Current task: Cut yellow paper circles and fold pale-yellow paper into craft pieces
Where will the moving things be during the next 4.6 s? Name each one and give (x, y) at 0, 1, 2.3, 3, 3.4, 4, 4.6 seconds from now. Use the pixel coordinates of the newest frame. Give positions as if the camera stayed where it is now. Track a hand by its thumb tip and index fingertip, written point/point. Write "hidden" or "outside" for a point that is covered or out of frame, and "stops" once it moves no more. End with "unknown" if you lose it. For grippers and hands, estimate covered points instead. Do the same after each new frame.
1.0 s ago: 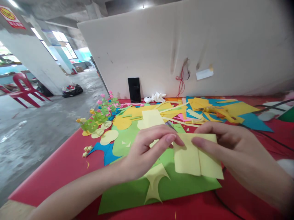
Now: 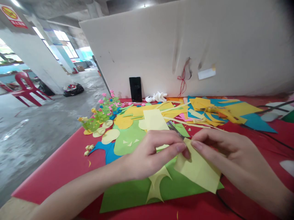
pale-yellow folded paper: (198, 167) (178, 148) (186, 149) (187, 146) (194, 142) (189, 144) (184, 140)
left hand: (186, 147)/(192, 164) (183, 138)/(183, 139) (173, 132)/(174, 134) (181, 136)/(179, 133) (186, 143)/(184, 142) (181, 144)/(186, 144) (177, 137)/(180, 139)
right hand: (192, 144)/(194, 158) (187, 145)/(193, 155) (196, 141)/(198, 158) (195, 136)/(192, 146) (190, 140)/(188, 142) (197, 138)/(195, 142) (196, 127)/(194, 125)

